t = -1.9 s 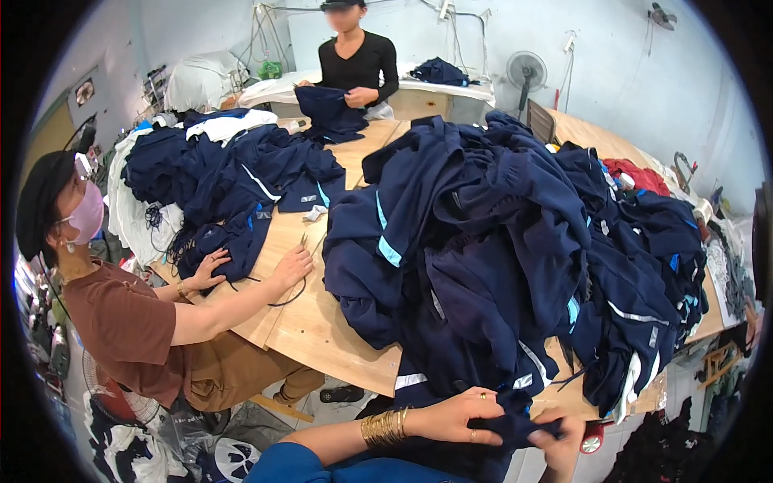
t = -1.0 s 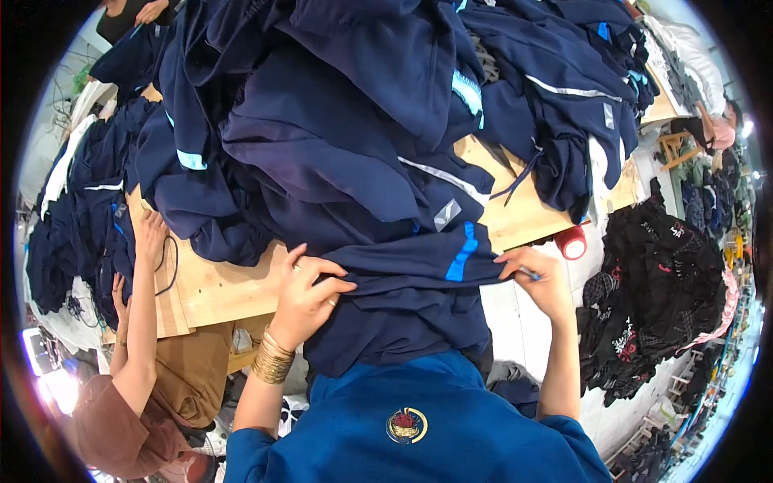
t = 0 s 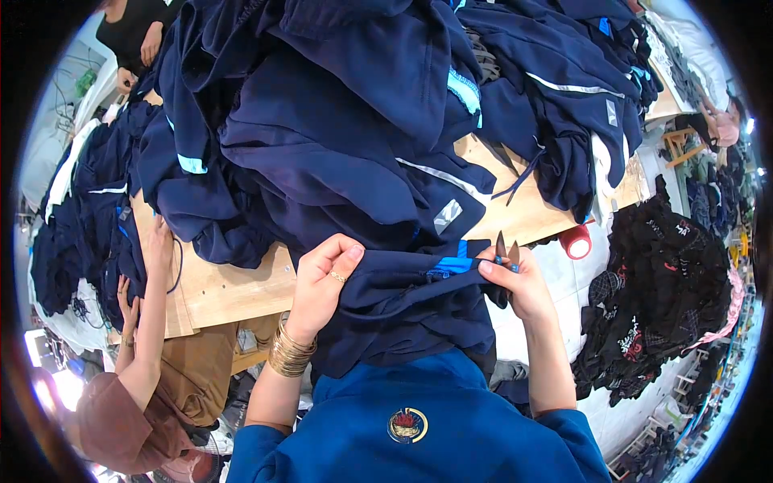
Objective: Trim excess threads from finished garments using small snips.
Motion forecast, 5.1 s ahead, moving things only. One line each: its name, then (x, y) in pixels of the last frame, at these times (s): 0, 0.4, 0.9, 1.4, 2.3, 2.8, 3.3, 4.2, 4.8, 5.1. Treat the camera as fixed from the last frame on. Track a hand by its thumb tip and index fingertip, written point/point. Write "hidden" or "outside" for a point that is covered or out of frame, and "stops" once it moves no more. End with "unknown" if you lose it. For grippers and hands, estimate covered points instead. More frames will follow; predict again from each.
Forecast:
navy shorts with blue trim: (408, 302) (412, 309) (412, 314) (411, 289) (429, 281) (419, 290) (410, 296) (411, 282) stops
blue-handled thread snips: (507, 256) (523, 250) (522, 245) (551, 230) (576, 240) (569, 253) (498, 303) (477, 298) (457, 301) (451, 296)
left hand: (358, 249)/(360, 260) (380, 264)/(379, 262) (390, 295)/(385, 268) (405, 324)/(421, 336) (396, 310)/(415, 301) (398, 309)/(408, 299) (390, 303)/(406, 307) (410, 294)/(419, 289) stops
right hand: (479, 267)/(477, 271) (497, 258)/(499, 246) (489, 251)/(491, 243) (523, 240)/(524, 225) (552, 232)/(547, 236) (541, 246)/(539, 240) (466, 295)/(467, 279) (443, 299)/(442, 293) (444, 311)/(456, 293) (443, 307)/(456, 287)

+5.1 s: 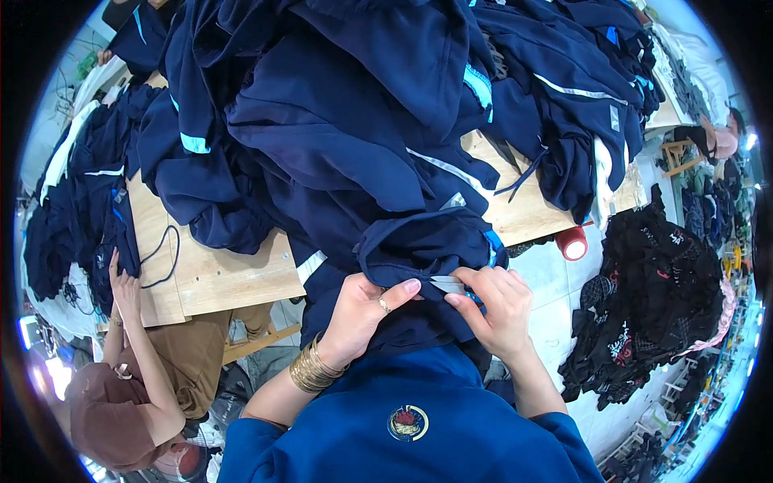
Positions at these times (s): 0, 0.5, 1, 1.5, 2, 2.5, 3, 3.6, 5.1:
navy shorts with blue trim: (417, 266) (420, 267) (421, 269) (419, 269) (419, 271) (425, 272) (423, 269) (424, 280) (476, 304)
blue-handled thread snips: (457, 286) (455, 285) (458, 284) (452, 288) (452, 289) (477, 285) (458, 290) (531, 248) (688, 264)
left hand: (412, 286)/(421, 281) (414, 285)/(421, 280) (417, 288)/(421, 282) (420, 294)/(421, 282) (424, 295)/(424, 281) (422, 289)/(423, 284) (419, 287)/(424, 284) (398, 286)/(402, 284) (402, 275)/(405, 253)
right hand: (448, 297)/(462, 278) (445, 295)/(459, 278) (448, 296)/(462, 276) (443, 300)/(457, 278) (444, 299)/(457, 281) (463, 294)/(472, 280) (449, 301)/(461, 282) (505, 253)/(514, 232) (669, 261)/(655, 240)

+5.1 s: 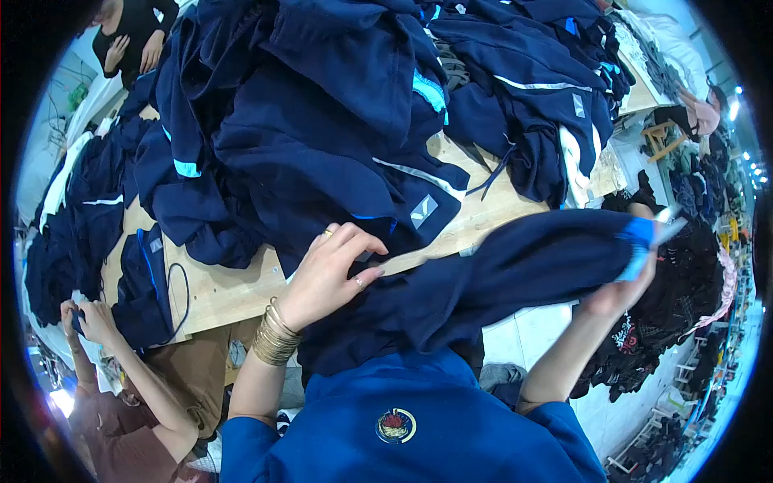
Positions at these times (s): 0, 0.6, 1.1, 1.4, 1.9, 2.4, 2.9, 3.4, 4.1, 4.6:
navy shorts with blue trim: (453, 296) (360, 266) (404, 375) (384, 330) (397, 302) (407, 290) (410, 288) (406, 308) (385, 306) (373, 318)
blue-handled thread snips: (663, 227) (511, 264) (700, 269) (448, 277) (445, 263) (479, 244) (469, 251) (474, 269) (490, 242) (436, 292)
left hand: (379, 274)/(380, 253) (258, 252)/(268, 233) (86, 354)/(105, 349) (265, 333)/(254, 299) (383, 294)/(391, 267) (376, 272)/(385, 268) (388, 279)/(363, 284) (412, 278)/(401, 287) (369, 240)/(367, 232) (379, 237)/(396, 244)
right hand: (642, 228)/(624, 210) (480, 281)/(480, 247) (673, 259)/(678, 244) (425, 290)/(426, 276) (418, 287)/(407, 253) (442, 252)/(449, 233) (439, 254)/(447, 248) (439, 278)/(435, 270) (462, 245)/(466, 237) (425, 289)/(413, 260)

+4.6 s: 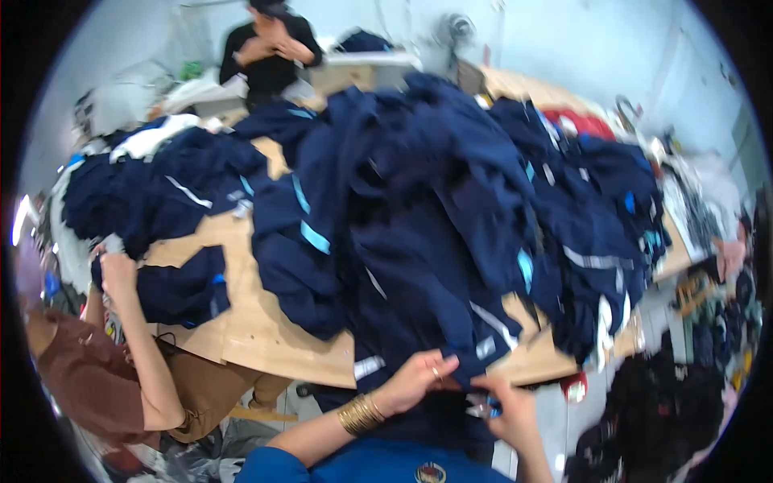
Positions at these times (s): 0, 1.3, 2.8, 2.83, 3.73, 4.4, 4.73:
navy shorts with blue trim: (429, 417) (452, 413) (469, 425) (470, 426) (489, 416) (485, 414) (484, 410)
blue-handled thread snips: (486, 407) (525, 401) (528, 394) (533, 394) (535, 417) (531, 405) (510, 410)
left hand: (456, 358)/(464, 366) (433, 361)/(440, 364) (469, 403)/(475, 390) (468, 401)/(473, 393) (482, 400)/(479, 410) (481, 404)/(481, 402) (482, 396)/(481, 397)
right hand: (477, 404)/(478, 381) (515, 405)/(522, 403) (512, 400)/(505, 397) (514, 400)/(507, 397) (508, 413)/(515, 401) (507, 405)/(513, 395) (499, 419)/(515, 403)

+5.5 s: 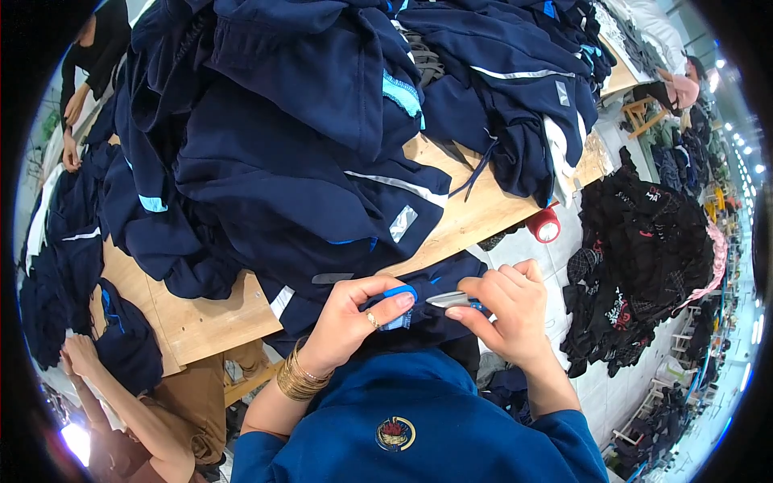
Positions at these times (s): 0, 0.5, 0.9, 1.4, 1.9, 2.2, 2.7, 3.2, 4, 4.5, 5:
navy shorts with blue trim: (420, 324) (423, 323) (427, 322) (430, 323) (425, 328) (426, 327) (432, 316) (406, 309) (403, 322) stops
blue-handled thread snips: (459, 301) (493, 286) (504, 274) (513, 288) (492, 289) (481, 278) (482, 307) (471, 317) (452, 308) stops
left hand: (410, 298)/(417, 300) (405, 306)/(409, 314) (399, 309)/(403, 320) (395, 307)/(401, 321) (417, 327)/(417, 325) (416, 320)/(418, 320) (412, 322)/(415, 316) (412, 345)/(423, 331) (396, 324)/(400, 321) (392, 322)/(395, 322) (391, 319)/(393, 325)
right hand: (449, 316)/(465, 293) (451, 324)/(458, 304) (471, 316)/(475, 300) (485, 323)/(480, 305) (455, 319)/(455, 306) (449, 301)/(447, 295) (454, 322)/(462, 282) (451, 309)/(456, 293) (441, 331)/(449, 268) (442, 321)/(448, 271) unknown

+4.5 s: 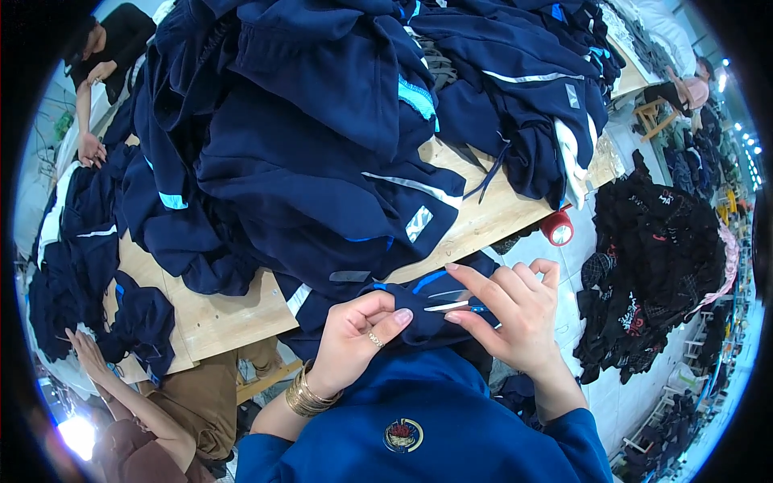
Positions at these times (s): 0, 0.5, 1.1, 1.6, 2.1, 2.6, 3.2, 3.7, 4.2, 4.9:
navy shorts with blue trim: (417, 320) (419, 320) (421, 321) (422, 318) (426, 338) (416, 340) (415, 343) (421, 339) stops
blue-handled thread snips: (460, 302) (460, 302) (460, 303) (461, 303) (474, 292) (464, 284) stops
left hand: (406, 317)/(410, 317) (405, 314)/(407, 321) (409, 310)/(407, 318) (410, 308)/(409, 318) (433, 302)/(438, 306) (427, 290)/(430, 301) (427, 295)/(429, 308) (427, 292)/(431, 302) stops

